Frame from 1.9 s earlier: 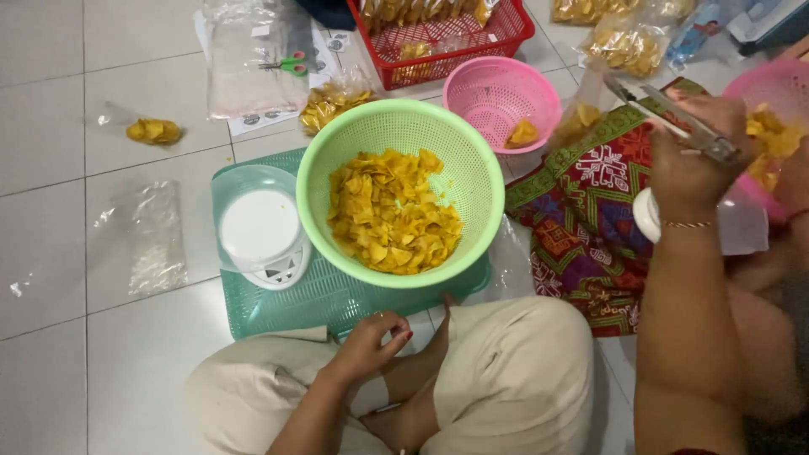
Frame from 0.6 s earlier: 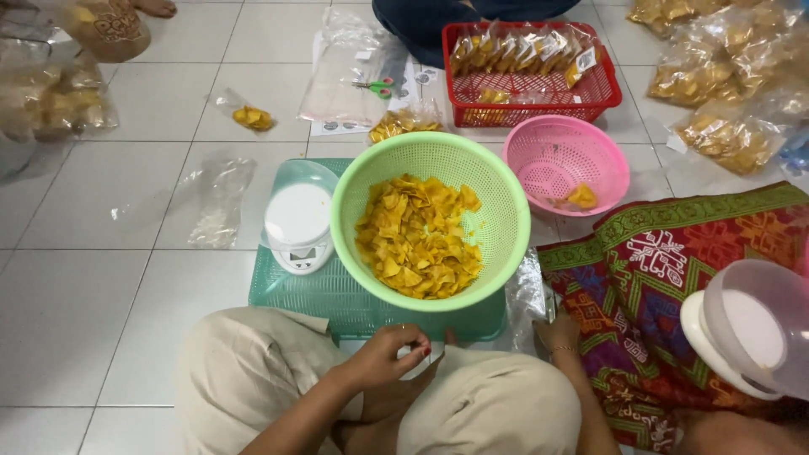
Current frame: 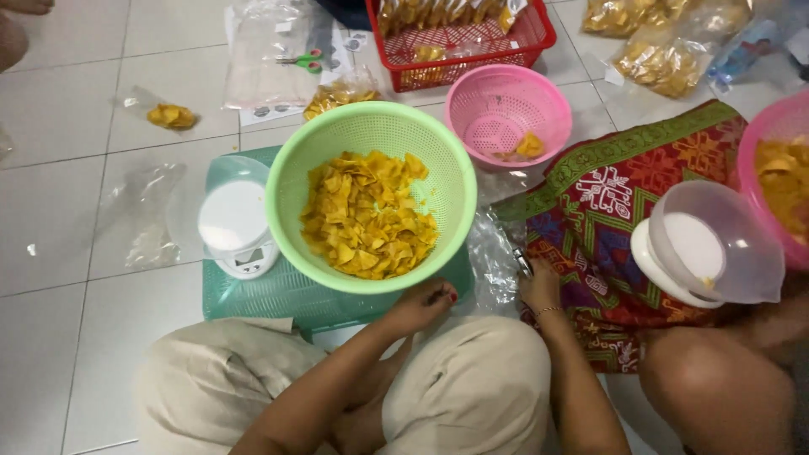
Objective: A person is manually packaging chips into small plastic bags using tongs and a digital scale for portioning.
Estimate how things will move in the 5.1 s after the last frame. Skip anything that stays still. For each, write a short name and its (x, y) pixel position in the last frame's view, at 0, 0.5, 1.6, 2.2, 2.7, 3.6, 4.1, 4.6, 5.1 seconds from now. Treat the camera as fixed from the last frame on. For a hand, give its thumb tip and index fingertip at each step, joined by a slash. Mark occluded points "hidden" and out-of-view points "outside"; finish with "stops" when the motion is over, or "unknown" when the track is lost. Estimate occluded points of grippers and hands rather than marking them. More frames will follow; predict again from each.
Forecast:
metal tongs: (522, 262) (549, 274) (522, 264) (295, 236) (384, 254) (329, 296) (322, 296) (317, 304) (308, 327)
small clear plastic bag: (493, 259) (504, 248) (315, 234) (248, 227) (317, 225) (297, 344) (301, 343) (297, 344) (277, 353)
left hand: (447, 300)/(453, 297) (500, 269)/(480, 241) (307, 309)/(305, 264) (247, 344)/(259, 321) (284, 331)/(304, 310) (279, 329)/(279, 332) (286, 334)/(301, 319) (292, 331)/(274, 336) (289, 336)/(278, 335)
right hand: (521, 273)/(526, 268) (534, 272)/(530, 267) (493, 252)/(491, 226) (259, 218)/(273, 194) (361, 226)/(350, 201) (311, 321)/(301, 304) (305, 312)/(310, 308) (302, 320)/(300, 312) (304, 350)/(297, 341)

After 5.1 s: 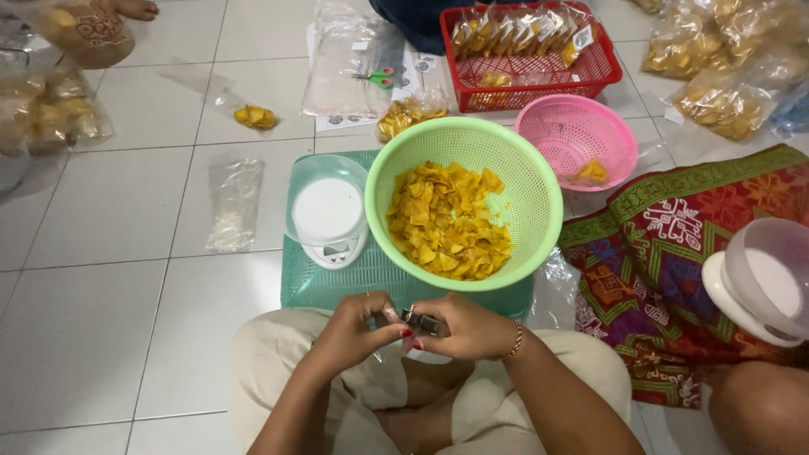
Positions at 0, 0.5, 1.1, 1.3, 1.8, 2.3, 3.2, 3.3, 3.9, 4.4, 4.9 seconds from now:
metal tongs: (426, 324) (431, 309) (475, 282) (438, 339) (400, 364) (426, 331) (431, 319) (431, 320) (443, 320) (449, 317) (452, 310)
small clear plastic bag: (392, 348) (392, 327) (359, 266) (320, 293) (271, 281) (263, 278) (303, 269) (304, 261) (310, 258) (333, 230) (325, 218)
left hand: (402, 332)/(393, 330) (398, 307)/(384, 288) (382, 334)/(407, 304) (339, 322)/(366, 257) (310, 312)/(279, 245) (333, 300)/(313, 253) (340, 271)/(345, 237) (338, 269)/(344, 234) (357, 274)/(355, 234) (362, 265)/(371, 228) (367, 260)/(380, 227)
right hand: (423, 346)/(415, 336) (409, 327)/(407, 321) (441, 278)/(448, 268) (414, 324)/(415, 319) (403, 370)/(362, 319) (408, 331)/(381, 292) (417, 294)/(394, 272) (415, 300)/(398, 261) (434, 310)/(398, 251) (449, 308)/(408, 238) (461, 300)/(405, 252)

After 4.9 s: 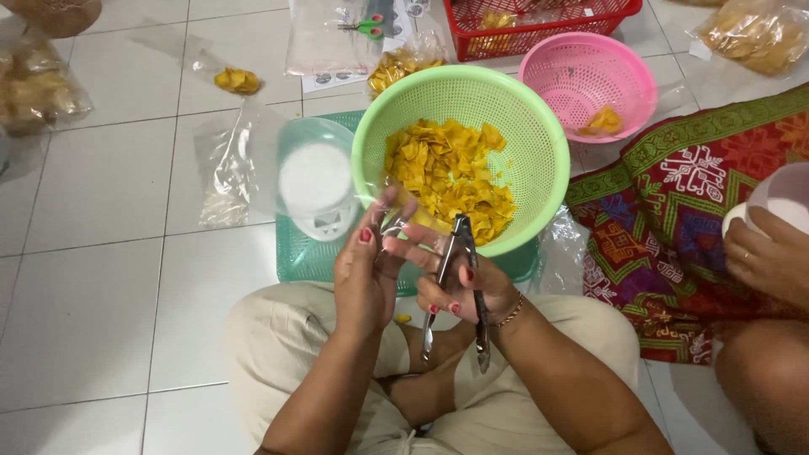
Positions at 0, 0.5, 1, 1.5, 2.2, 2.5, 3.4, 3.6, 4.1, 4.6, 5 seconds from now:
metal tongs: (458, 286) (456, 291) (455, 295) (456, 310) (551, 235) (534, 203) (498, 191) (508, 183) (491, 128) (494, 140) (490, 129)
small clear plastic bag: (316, 190) (323, 208) (315, 203) (301, 220) (304, 227) (298, 245) (313, 251) (315, 251) (336, 256) (357, 258) (360, 257)
left hand: (364, 234)/(378, 197) (367, 237)/(373, 200) (354, 235)/(353, 194) (362, 268)/(323, 198) (311, 229)/(315, 200) (296, 247)/(297, 217) (307, 256)/(311, 226) (308, 257)/(310, 226) (332, 250)/(335, 221) (355, 245)/(358, 216) (356, 246)/(362, 216)
right hand: (467, 275)/(407, 223) (471, 285)/(407, 213) (453, 294)/(391, 232) (471, 288)/(395, 236) (621, 182)/(546, 179) (574, 168)/(552, 170) (477, 204)/(494, 185) (480, 200)/(506, 169) (479, 138)/(493, 119) (486, 149)/(502, 122) (482, 130)/(492, 117)

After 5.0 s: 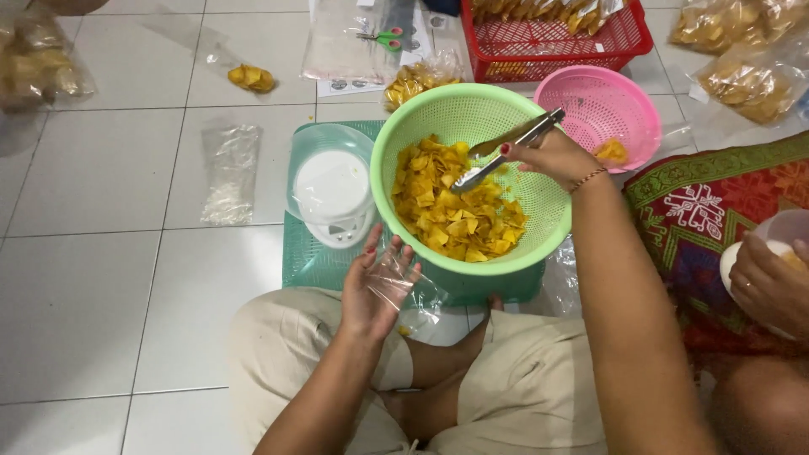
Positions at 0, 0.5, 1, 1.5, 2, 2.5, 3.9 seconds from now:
metal tongs: (508, 149) (504, 188) (500, 190) (500, 200) (515, 187) (513, 188) (564, 187)
small clear plastic bag: (375, 263) (379, 269) (388, 270) (387, 270) (367, 266) (354, 256) (361, 239)
left hand: (374, 252)/(379, 223) (379, 255)/(378, 224) (384, 256)/(380, 227) (384, 258)/(381, 227) (360, 254)/(364, 227) (338, 243)/(346, 225) (349, 222)/(368, 207)
right hand: (502, 149)/(510, 137) (502, 191)/(502, 162) (489, 197)/(510, 189) (490, 212)/(512, 193) (497, 198)/(510, 180) (494, 200)/(506, 188) (537, 196)/(557, 171)

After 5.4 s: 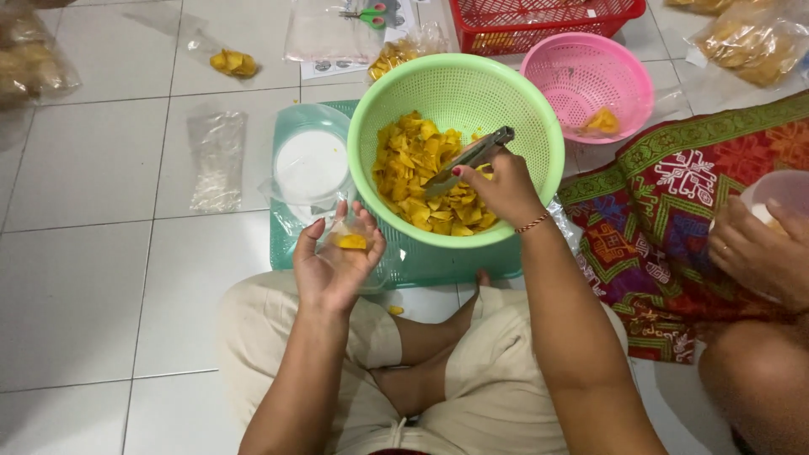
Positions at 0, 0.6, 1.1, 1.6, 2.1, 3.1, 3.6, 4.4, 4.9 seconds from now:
metal tongs: (469, 159) (597, 128) (572, 153) (476, 187) (616, 368) (639, 382) (652, 390) (459, 171) (482, 149)
small clear plastic bag: (332, 236) (366, 184) (390, 173) (380, 166) (353, 189) (341, 193) (334, 196) (331, 231) (334, 232)
left hand: (320, 221)/(340, 200) (338, 167)/(355, 159) (353, 152)/(378, 145) (377, 148)/(389, 133) (340, 179)/(360, 159) (330, 192)/(356, 170) (321, 193)/(346, 168) (323, 224)/(340, 202) (324, 224)/(341, 202)
right hand: (459, 172)/(470, 160) (594, 133)/(587, 122) (545, 167)/(570, 128) (449, 201)/(463, 169) (619, 424)/(591, 424) (578, 276)/(570, 274) (593, 229)/(593, 229) (442, 182)/(473, 145) (466, 160)/(478, 142)

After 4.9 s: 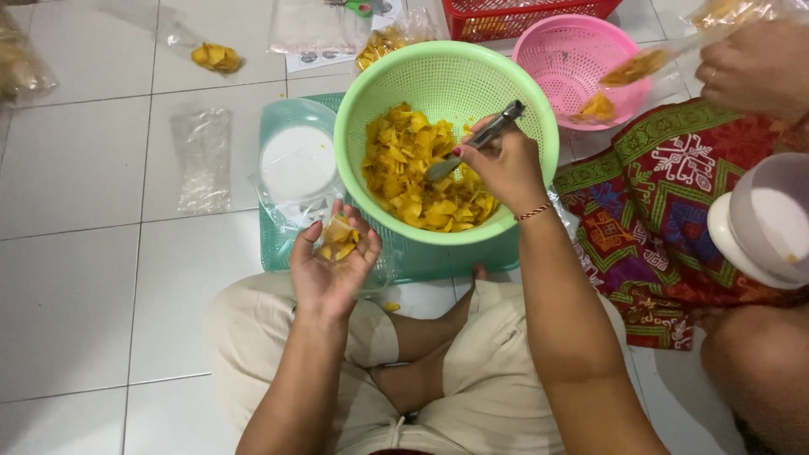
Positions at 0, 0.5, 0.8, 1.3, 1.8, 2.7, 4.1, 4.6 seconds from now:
metal tongs: (477, 140) (458, 168) (464, 167) (460, 148) (577, 123) (493, 230) (533, 223) (539, 243)
small clear plastic bag: (326, 231) (324, 231) (325, 229) (324, 234) (353, 205) (368, 191) (386, 181) (380, 193)
left hand: (316, 223)/(333, 200) (314, 223)/(335, 201) (313, 224)/(332, 201) (312, 225)/(334, 201) (342, 194)/(366, 172) (352, 174)/(376, 150) (345, 159)/(390, 155) (324, 168)/(360, 164)
right hand: (460, 152)/(473, 133) (442, 183)/(466, 142) (449, 188)/(472, 139) (455, 162)/(452, 136) (546, 131)/(558, 105) (459, 257)/(466, 226) (489, 226)/(498, 211) (481, 256)/(495, 233)

